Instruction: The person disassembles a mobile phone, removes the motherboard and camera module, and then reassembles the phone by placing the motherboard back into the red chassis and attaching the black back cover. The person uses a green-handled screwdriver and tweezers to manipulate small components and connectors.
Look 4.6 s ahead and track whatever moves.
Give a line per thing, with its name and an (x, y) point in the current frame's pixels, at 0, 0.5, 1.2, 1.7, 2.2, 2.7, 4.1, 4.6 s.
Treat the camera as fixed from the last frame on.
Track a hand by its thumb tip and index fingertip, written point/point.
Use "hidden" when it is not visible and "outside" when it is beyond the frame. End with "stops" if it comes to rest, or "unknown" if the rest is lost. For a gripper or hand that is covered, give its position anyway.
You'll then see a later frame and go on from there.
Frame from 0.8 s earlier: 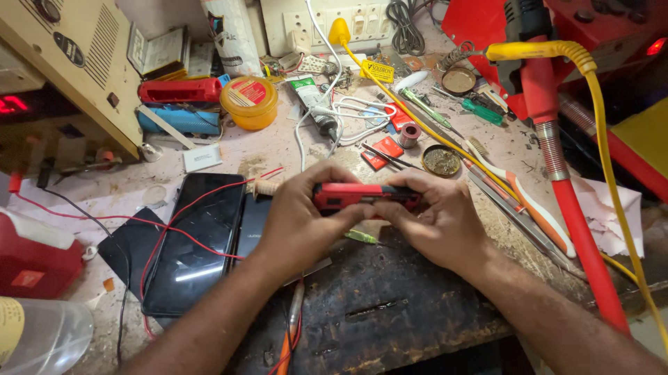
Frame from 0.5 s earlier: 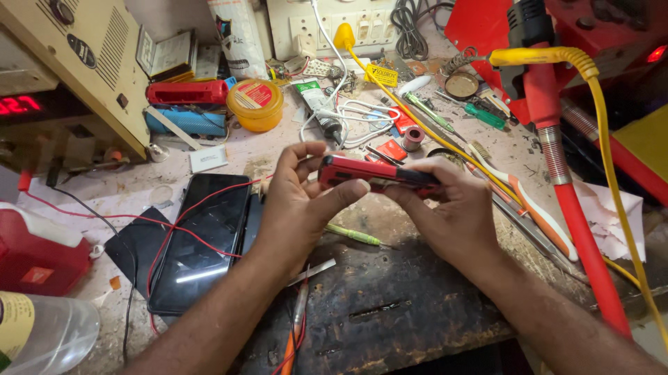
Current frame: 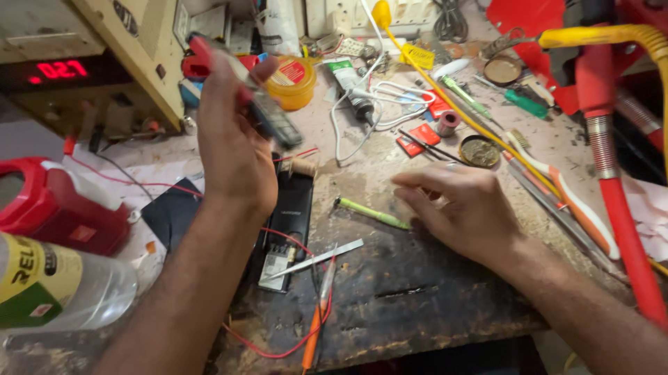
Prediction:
red keypad phone: (246, 92) (281, 108) (301, 118) (312, 126) (332, 146) (350, 155) (318, 128) (305, 115)
phone battery: (276, 269) (276, 269) (278, 256) (357, 158) (391, 120) (397, 126) (325, 151) (317, 144)
left hand: (225, 70)/(248, 62) (249, 80)/(283, 73) (317, 98)/(303, 87) (283, 102)/(326, 100) (307, 120)/(348, 118) (324, 129)/(362, 138) (318, 104)/(342, 106) (306, 89)/(314, 86)
right hand: (395, 196)/(395, 174) (314, 243)/(321, 224) (274, 283)/(297, 227) (370, 150)/(374, 150) (405, 132)/(398, 82) (405, 126)/(406, 99) (351, 175)/(347, 95) (332, 193)/(334, 115)

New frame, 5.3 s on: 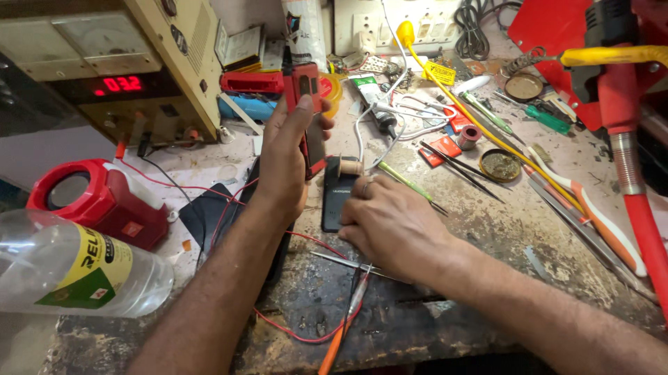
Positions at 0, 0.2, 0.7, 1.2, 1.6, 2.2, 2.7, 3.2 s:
red keypad phone: (307, 120) (307, 110) (368, 160) (376, 179) (380, 181) (382, 185) (436, 218) (449, 231)
black phone back cover: (339, 195) (364, 160) (381, 162) (385, 181) (387, 182) (388, 186) (443, 223) (456, 234)
small wire spool: (351, 167) (375, 146) (417, 183) stops
left hand: (305, 99)/(320, 95) (328, 117)/(314, 75) (384, 155)/(389, 127) (401, 182)/(408, 171) (398, 195)/(407, 177) (394, 196)/(411, 175) (445, 266)/(455, 247) (451, 286)/(464, 258)
right hand: (342, 234)/(351, 223) (370, 192)/(369, 197) (408, 145)/(404, 129) (376, 252)/(400, 118) (378, 256)/(400, 120) (389, 240)/(398, 129) (477, 145)/(451, 188) (503, 158)/(466, 204)

